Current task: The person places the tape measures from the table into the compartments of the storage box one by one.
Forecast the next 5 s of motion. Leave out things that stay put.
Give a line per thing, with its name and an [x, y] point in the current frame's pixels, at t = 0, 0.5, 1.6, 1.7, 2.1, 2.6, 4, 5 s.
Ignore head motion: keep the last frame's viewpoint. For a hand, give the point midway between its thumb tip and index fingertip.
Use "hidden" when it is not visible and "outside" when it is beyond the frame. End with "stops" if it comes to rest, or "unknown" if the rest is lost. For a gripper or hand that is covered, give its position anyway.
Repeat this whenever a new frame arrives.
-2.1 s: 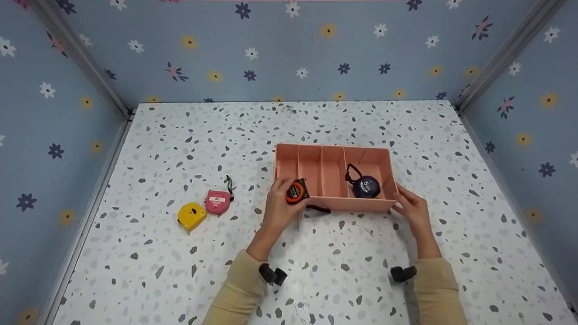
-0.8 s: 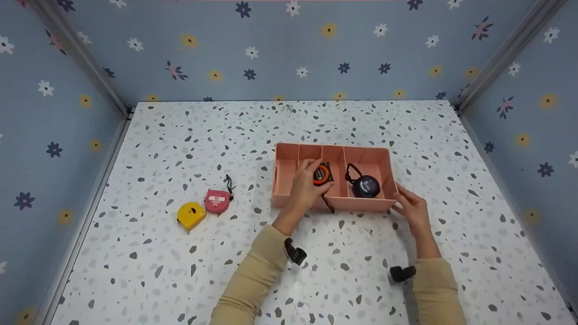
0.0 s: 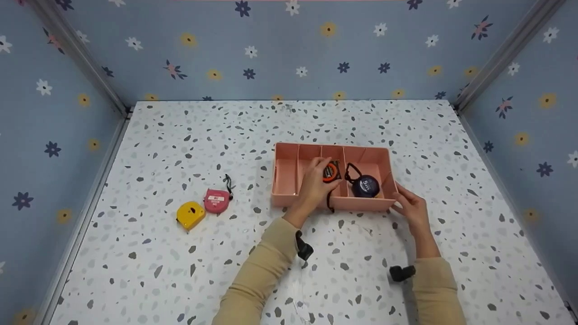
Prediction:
orange and black tape measure: [331, 172] [334, 171] [337, 174] [337, 174] [337, 174] [336, 177] [334, 185] [331, 182]
left hand: [329, 164] [332, 164] [335, 168] [335, 168] [334, 170] [332, 173] [333, 167] [318, 169]

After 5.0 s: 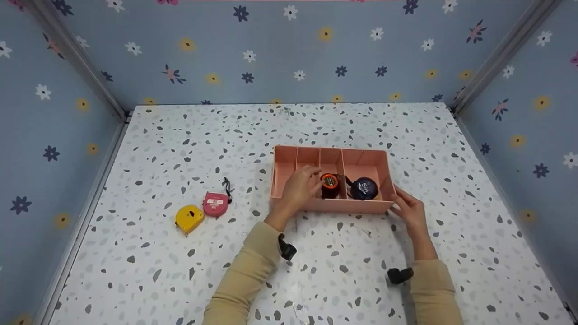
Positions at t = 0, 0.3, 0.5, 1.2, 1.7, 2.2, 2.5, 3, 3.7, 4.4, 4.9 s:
left hand: [316, 172] [307, 173] [302, 175] [280, 178] [261, 185] [244, 191] [235, 191] [220, 192] [213, 192] stops

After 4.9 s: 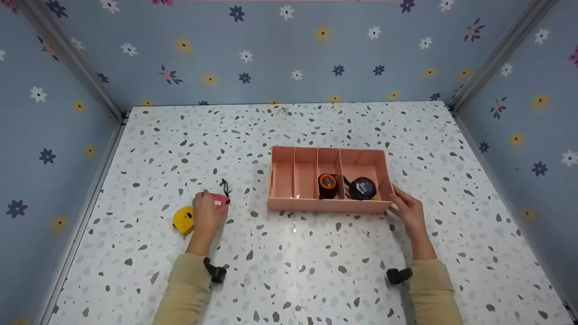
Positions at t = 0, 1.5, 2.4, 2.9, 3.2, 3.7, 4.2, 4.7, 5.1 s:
pink tape measure: [218, 201] [236, 190] [256, 183] [267, 179] [275, 177] [284, 176] [292, 174] [299, 174] [304, 171]
left hand: [211, 194] [231, 182] [251, 174] [263, 171] [270, 169] [279, 167] [287, 165] [294, 165] [298, 163]

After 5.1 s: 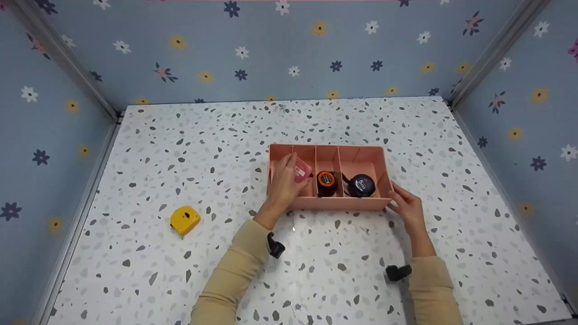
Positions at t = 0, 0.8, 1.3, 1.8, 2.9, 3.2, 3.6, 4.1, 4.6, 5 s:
pink tape measure: [302, 170] [308, 170] [309, 171] [307, 172] [307, 178] [307, 179] [307, 181] stops
left hand: [296, 161] [303, 161] [304, 164] [303, 165] [304, 171] stops

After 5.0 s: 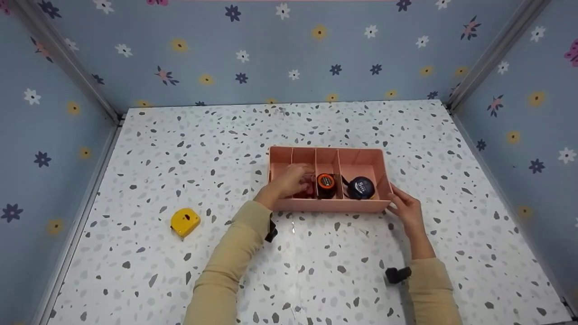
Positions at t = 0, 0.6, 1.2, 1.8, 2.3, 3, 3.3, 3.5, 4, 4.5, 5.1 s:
left hand: [305, 174] [303, 171] [293, 169] [273, 177] [259, 184] [235, 194] [225, 198] [219, 200] [207, 203] [198, 207] [189, 210]

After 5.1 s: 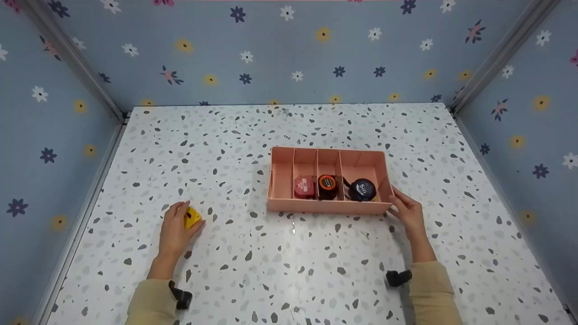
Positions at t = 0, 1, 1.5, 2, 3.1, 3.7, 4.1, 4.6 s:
yellow tape measure: [190, 218] [189, 217] [194, 211] [203, 205] [233, 191] [249, 188] [257, 184] [270, 179]
left hand: [190, 208] [185, 209] [190, 204] [200, 198] [230, 185] [247, 180] [256, 176] [269, 172]

